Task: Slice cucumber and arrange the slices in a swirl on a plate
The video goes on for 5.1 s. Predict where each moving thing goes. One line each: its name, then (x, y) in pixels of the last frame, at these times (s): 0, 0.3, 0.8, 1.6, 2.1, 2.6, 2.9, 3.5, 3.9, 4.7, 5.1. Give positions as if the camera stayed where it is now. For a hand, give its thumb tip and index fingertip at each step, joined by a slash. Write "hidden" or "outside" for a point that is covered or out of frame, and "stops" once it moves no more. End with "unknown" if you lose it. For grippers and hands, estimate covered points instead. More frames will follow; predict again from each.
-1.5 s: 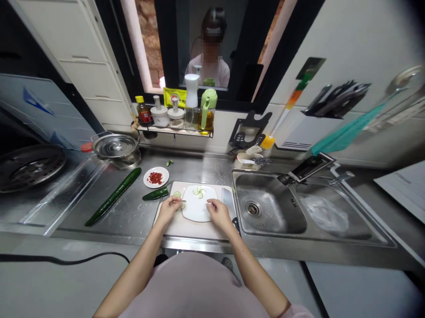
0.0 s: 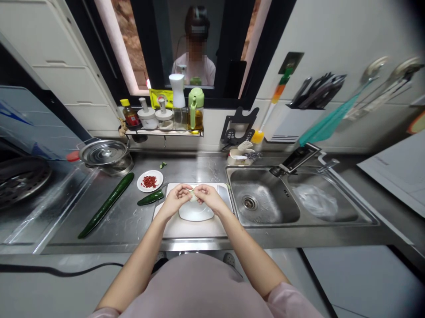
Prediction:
thin cucumber slice: (192, 193) (193, 195) (195, 196) (198, 200) (200, 201) (204, 201) (206, 200) (207, 199) (208, 200) stops
left hand: (193, 195)/(191, 189) (193, 193)/(192, 192) (193, 195)/(193, 197) (193, 198)/(194, 199) (198, 199)/(197, 196) (204, 197)/(202, 193) (205, 198)/(203, 192) (204, 198)/(207, 192) (204, 197)/(204, 195) stops
right hand: (193, 192)/(195, 192) (193, 192)/(195, 193) (193, 194)/(197, 198) (196, 197)/(198, 199) (202, 199)/(204, 202) (204, 200)/(206, 202) (205, 200)/(206, 202) (210, 199)/(209, 200) (212, 205)/(211, 204) (211, 208)/(210, 208) (210, 210)/(210, 212)

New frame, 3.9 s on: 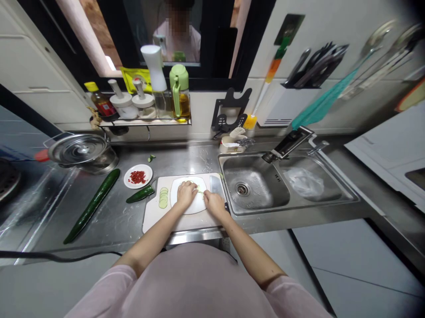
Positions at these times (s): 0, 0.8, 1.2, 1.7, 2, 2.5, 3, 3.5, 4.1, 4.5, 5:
left hand: (197, 189)/(197, 187) (199, 190)/(199, 187) (199, 190)/(199, 188) (199, 190)/(199, 188) (197, 188)/(198, 186) (165, 201)/(166, 199) (159, 212)/(160, 209) (156, 207)/(155, 205) (161, 205)/(157, 204) (161, 205)/(159, 204) (161, 205)/(161, 204)
right hand: (205, 196)/(204, 195) (204, 200)/(203, 199) (203, 202)/(203, 203) (204, 201)/(203, 201) (205, 199)/(203, 195) (206, 198)/(205, 195) (206, 207)/(204, 205) (205, 206)/(203, 204) stops

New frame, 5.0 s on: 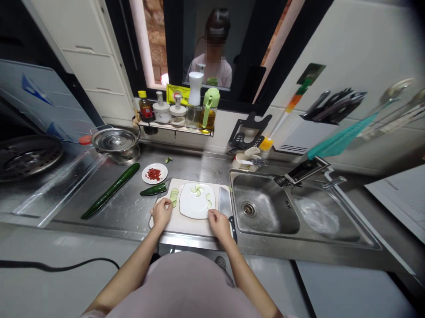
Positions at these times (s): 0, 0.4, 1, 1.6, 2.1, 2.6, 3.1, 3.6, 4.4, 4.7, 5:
thin cucumber slice: (172, 202) (182, 200) (189, 200) (188, 204) (191, 205) (193, 206) (197, 208) (201, 197) (207, 196) stops
left hand: (170, 204)/(171, 203) (181, 196)/(181, 194) (189, 200)/(189, 194) (187, 202)/(187, 201) (187, 205)/(189, 203) (192, 208)/(192, 199) (196, 207)/(197, 200) (200, 199)/(197, 196) (203, 200)/(203, 198) stops
right hand: (211, 212)/(208, 211) (197, 200)/(196, 194) (191, 196)/(192, 197) (188, 199)/(189, 202) (191, 202)/(191, 205) (194, 203)/(194, 204) (199, 208)/(200, 210) (204, 197)/(206, 199) (213, 196)/(210, 197) stops

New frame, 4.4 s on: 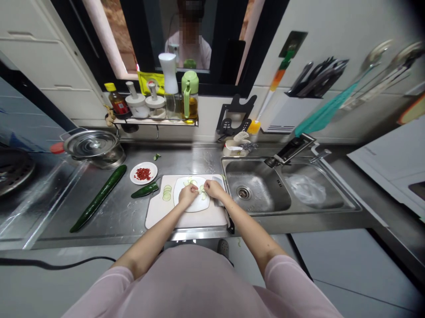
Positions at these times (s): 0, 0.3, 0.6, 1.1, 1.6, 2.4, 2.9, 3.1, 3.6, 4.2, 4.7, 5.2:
left hand: (198, 192)/(197, 190) (198, 193)/(198, 191) (197, 193)/(198, 191) (197, 192)/(198, 190) (200, 190)/(200, 190) (200, 190)/(201, 190) (201, 190)/(201, 190) (201, 190)/(202, 190) (181, 186)/(181, 183) (169, 199)/(168, 197) (164, 200)/(162, 197) (166, 198)/(165, 196)
right hand: (207, 187)/(204, 188) (206, 188)/(204, 188) (206, 188)/(204, 188) (206, 188)/(205, 187) (211, 189)/(212, 188) (207, 193)/(209, 192) (207, 193)/(209, 194) (207, 193)/(209, 194) (220, 194)/(220, 197) (221, 199)/(219, 203) (217, 202)/(216, 206) (218, 203)/(217, 206)

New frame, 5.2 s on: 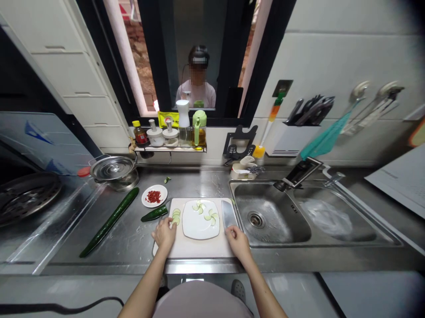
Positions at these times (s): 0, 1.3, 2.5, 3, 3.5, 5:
thin cucumber slice: (175, 221) (194, 235) (196, 222) (197, 223) (195, 223) (201, 224)
left hand: (173, 223)/(172, 220) (196, 235)/(195, 231) (196, 221)/(195, 220) (196, 223)/(196, 219) stops
right hand: (228, 229)/(227, 233) (197, 236)/(195, 238) (197, 218)/(199, 224) (196, 218)/(198, 224) (197, 218)/(197, 218) (201, 221)/(199, 222)

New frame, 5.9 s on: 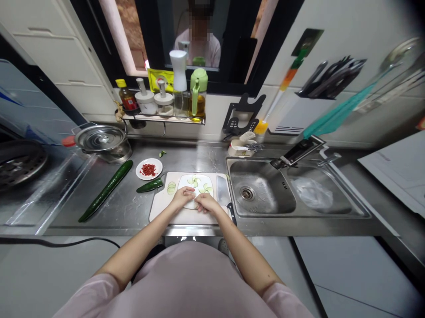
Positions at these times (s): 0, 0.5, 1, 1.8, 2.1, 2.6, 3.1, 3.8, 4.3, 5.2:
thin cucumber slice: (171, 191) (171, 191) (171, 191) (171, 191) (171, 191) (171, 191) (171, 191) (171, 191) (171, 186) (184, 175)
left hand: (196, 195)/(195, 191) (191, 197)/(195, 193) (191, 197)/(192, 194) (191, 198)/(192, 196) (191, 197)/(192, 196) (174, 200)/(174, 202) (178, 202)/(178, 205) (167, 197)/(168, 199) (171, 190)/(169, 188) (185, 171)/(182, 168)
right hand: (195, 199)/(196, 202) (195, 202)/(195, 202) (196, 204)/(194, 203) (195, 206)/(195, 203) (196, 205)/(195, 203) (212, 205)/(212, 208) (213, 204)/(212, 207) (212, 203)/(212, 209) (210, 203)/(211, 210) (186, 173)/(187, 174)

